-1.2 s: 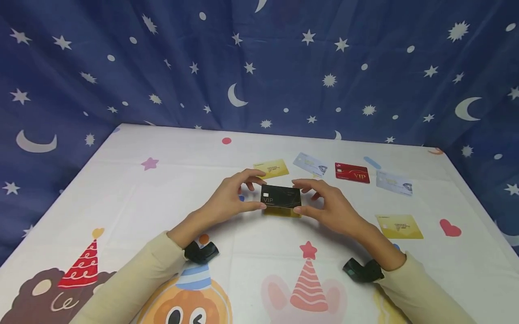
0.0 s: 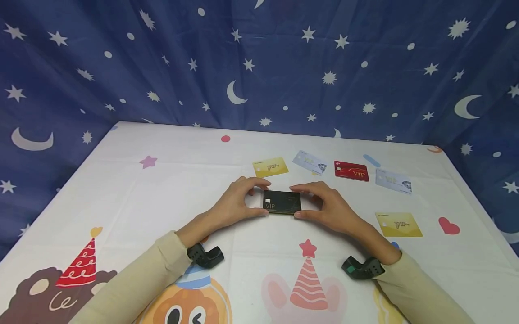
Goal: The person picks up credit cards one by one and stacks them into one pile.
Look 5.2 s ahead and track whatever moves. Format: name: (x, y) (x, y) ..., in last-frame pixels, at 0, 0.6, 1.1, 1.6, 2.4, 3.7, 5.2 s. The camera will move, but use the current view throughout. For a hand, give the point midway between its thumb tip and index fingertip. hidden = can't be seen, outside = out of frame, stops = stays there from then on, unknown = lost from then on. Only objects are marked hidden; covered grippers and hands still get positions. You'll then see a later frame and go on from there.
left hand: (268, 199) (269, 200) (269, 200) (269, 200) (269, 200) (269, 200) (254, 172)
right hand: (292, 204) (292, 204) (293, 205) (292, 205) (292, 205) (292, 205) (284, 173)

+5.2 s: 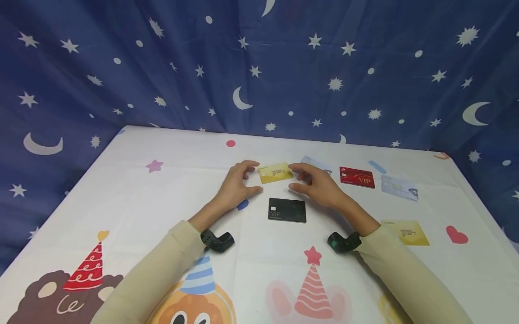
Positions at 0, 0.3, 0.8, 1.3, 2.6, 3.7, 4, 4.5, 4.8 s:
gold VIP card: (275, 173) (275, 173) (276, 172) (276, 173) (283, 175) (288, 181) (291, 187) (291, 200) (290, 204)
left hand: (259, 177) (261, 176) (262, 174) (263, 174) (268, 174) (271, 177) (274, 184) (274, 196) (274, 200)
right hand: (289, 178) (290, 177) (291, 176) (292, 176) (291, 176) (301, 182) (304, 188) (304, 201) (301, 205)

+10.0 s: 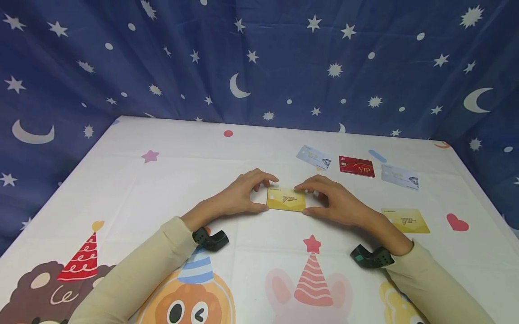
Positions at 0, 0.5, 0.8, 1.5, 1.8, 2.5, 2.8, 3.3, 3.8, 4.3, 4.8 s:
silver-blue VIP card: (314, 157) (314, 157) (314, 157) (314, 157) (314, 157) (315, 158) (315, 159) (308, 159) (307, 160) (303, 162) (295, 163)
right hand: (299, 202) (298, 202) (299, 202) (307, 186) (320, 169) (325, 161) (323, 159) (315, 162) (314, 164) (313, 164) (304, 168)

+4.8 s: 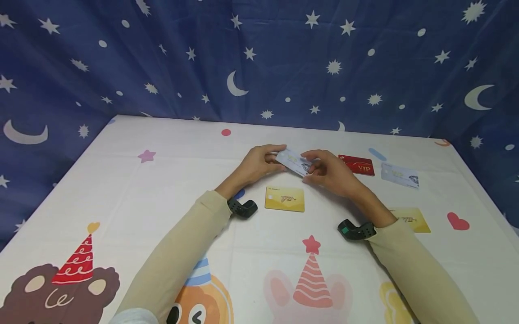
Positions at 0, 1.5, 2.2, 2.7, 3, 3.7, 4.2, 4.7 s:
silver-blue VIP card: (294, 162) (290, 157) (291, 177) (288, 187) (287, 191) (286, 196) stops
left hand: (284, 158) (276, 152) (275, 173) (273, 184) (273, 189) (274, 194) stops
right hand: (303, 168) (303, 161) (305, 179) (302, 188) (300, 193) (299, 199) stops

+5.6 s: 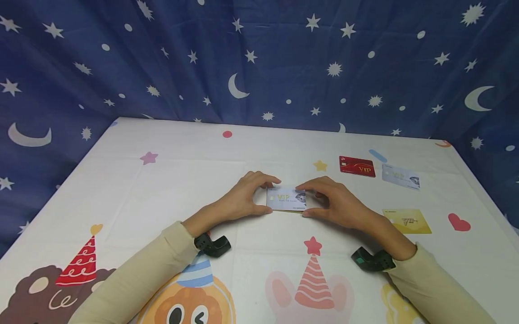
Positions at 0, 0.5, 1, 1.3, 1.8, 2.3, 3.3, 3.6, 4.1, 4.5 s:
left hand: (275, 197) (275, 197) (275, 197) (275, 197) (275, 196) (278, 190) (319, 166) (327, 160) (339, 160) (339, 164)
right hand: (299, 204) (300, 203) (299, 203) (299, 203) (299, 203) (302, 199) (344, 172) (354, 167) (365, 165) (367, 167)

